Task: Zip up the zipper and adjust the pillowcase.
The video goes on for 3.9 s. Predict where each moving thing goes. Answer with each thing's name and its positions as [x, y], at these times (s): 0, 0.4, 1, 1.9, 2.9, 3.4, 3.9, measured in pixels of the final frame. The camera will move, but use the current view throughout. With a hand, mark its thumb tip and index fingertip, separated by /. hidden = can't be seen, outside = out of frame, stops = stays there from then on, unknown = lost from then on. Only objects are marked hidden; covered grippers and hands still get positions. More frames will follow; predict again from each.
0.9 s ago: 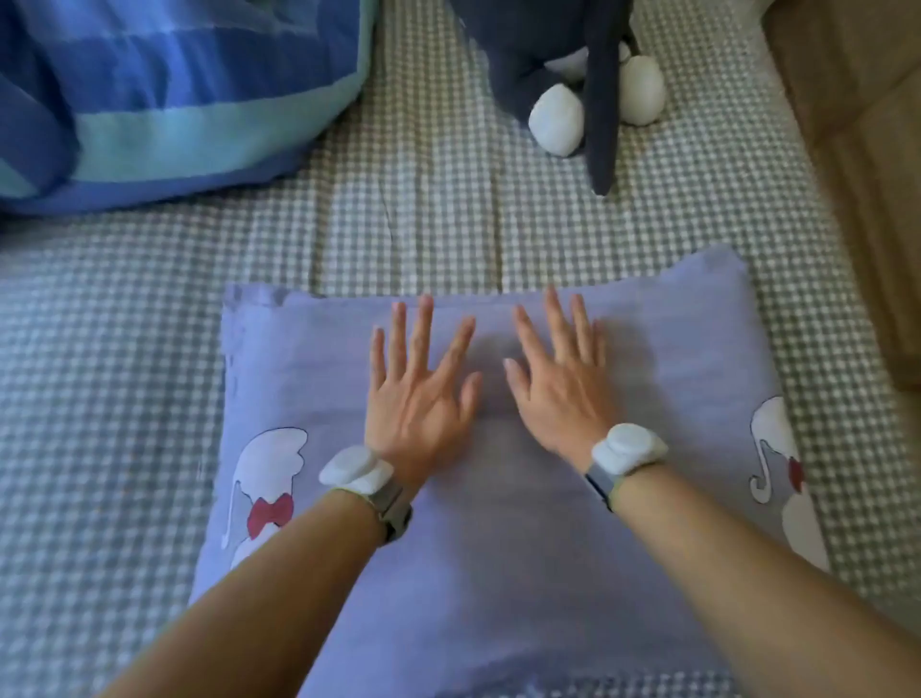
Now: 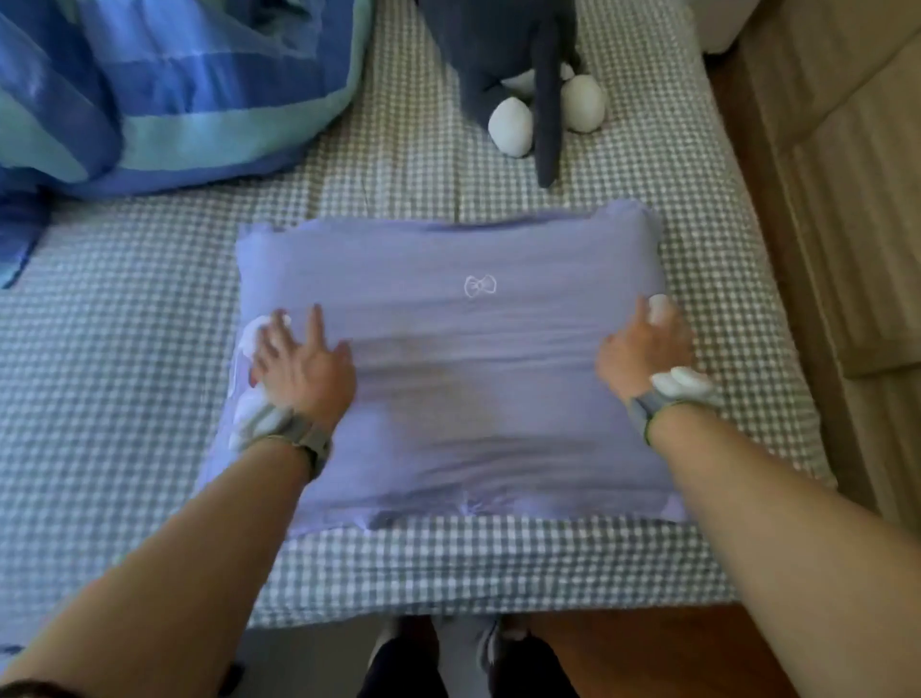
purple pillow with cat-print pillowcase: [460, 367] [460, 367] [453, 374] [435, 353] [507, 236] [471, 379] [461, 375]
left hand: [333, 352]/[304, 322] [348, 426]/[320, 391] [220, 522]/[186, 531] [294, 182]/[262, 191] outside [342, 395]/[305, 361] [245, 363]/[234, 385]
right hand: [625, 330]/[651, 311] [624, 393]/[665, 374] [658, 492]/[681, 508] [574, 232]/[590, 215] outside [589, 369]/[618, 328] [671, 384]/[694, 392]

